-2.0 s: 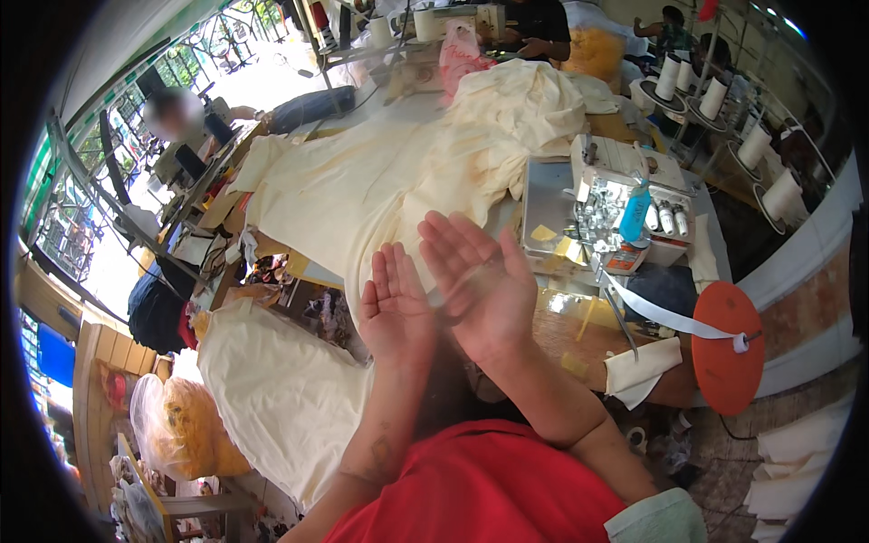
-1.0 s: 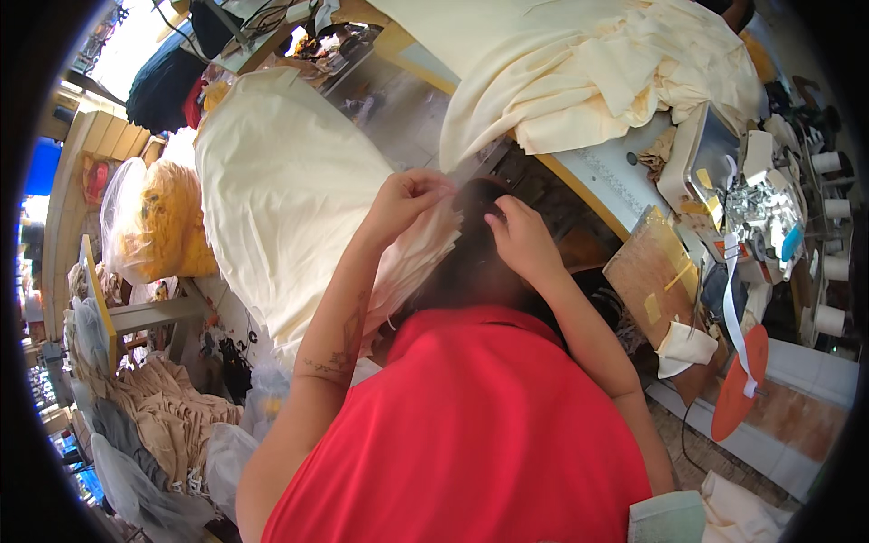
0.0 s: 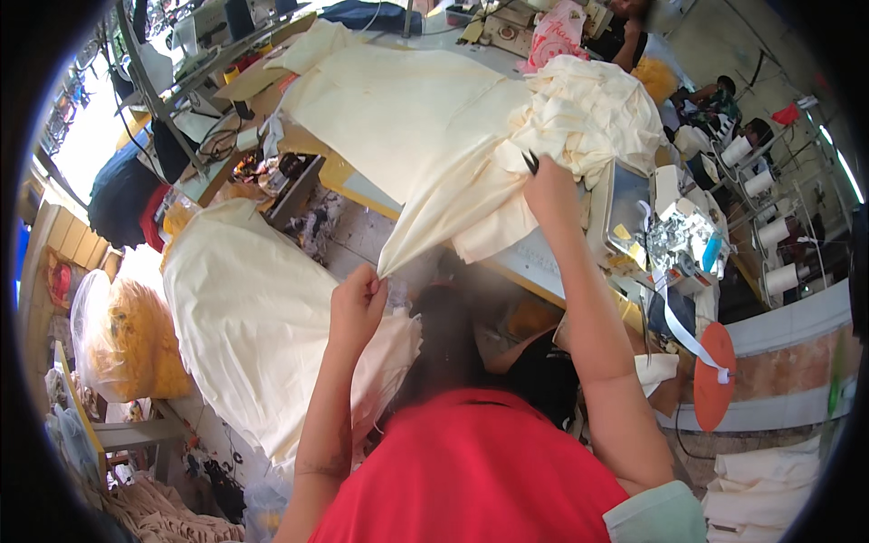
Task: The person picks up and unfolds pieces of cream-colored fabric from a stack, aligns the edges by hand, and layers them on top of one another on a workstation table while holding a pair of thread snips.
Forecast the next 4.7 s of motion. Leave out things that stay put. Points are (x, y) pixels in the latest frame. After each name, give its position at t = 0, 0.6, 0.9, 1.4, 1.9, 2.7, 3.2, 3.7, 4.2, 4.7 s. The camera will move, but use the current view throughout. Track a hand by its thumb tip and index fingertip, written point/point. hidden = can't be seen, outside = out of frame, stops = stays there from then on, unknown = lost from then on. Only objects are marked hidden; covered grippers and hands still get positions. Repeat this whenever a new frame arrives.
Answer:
black thread snips: (531, 163) (495, 174) (538, 226) (431, 55) (403, 305) (430, 300) (413, 290) (527, 309) (532, 309) (545, 302)
cream fabric piece: (462, 197) (356, 252) (319, 319) (185, 252) (243, 385) (270, 317) stops
cream fabric piece: hidden hidden hidden hidden (475, 195) (475, 195) (475, 195) (507, 178) (561, 178) (571, 172)
left hand: (384, 282)/(374, 289) (178, 330)/(179, 309) (115, 392)/(76, 402) unknown
right hand: (527, 170)/(538, 167) (484, 174)/(481, 166) (510, 255)/(508, 230) (361, 72)/(350, 62) (401, 306)/(383, 297) (423, 310)/(433, 303) (411, 296)/(417, 290) (511, 309)/(523, 301) (518, 311)/(527, 303) (533, 306)/(545, 296)

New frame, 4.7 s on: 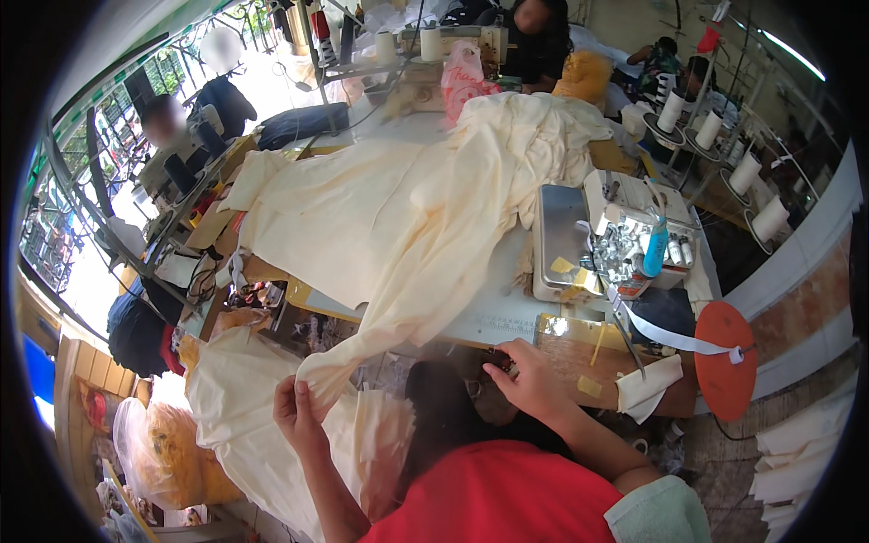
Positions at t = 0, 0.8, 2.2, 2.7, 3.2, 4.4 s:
black thread snips: (500, 361) (484, 363) (379, 259) (313, 371) (375, 262) (425, 388)
cream fabric piece: (434, 258) (433, 261) (233, 466) (214, 485) (278, 445) (277, 431)
right hand: (488, 368)/(498, 355) (470, 367)/(478, 352) (362, 281)/(360, 261) (309, 388)/(284, 341) (384, 310)/(358, 266) (415, 396)/(411, 384)

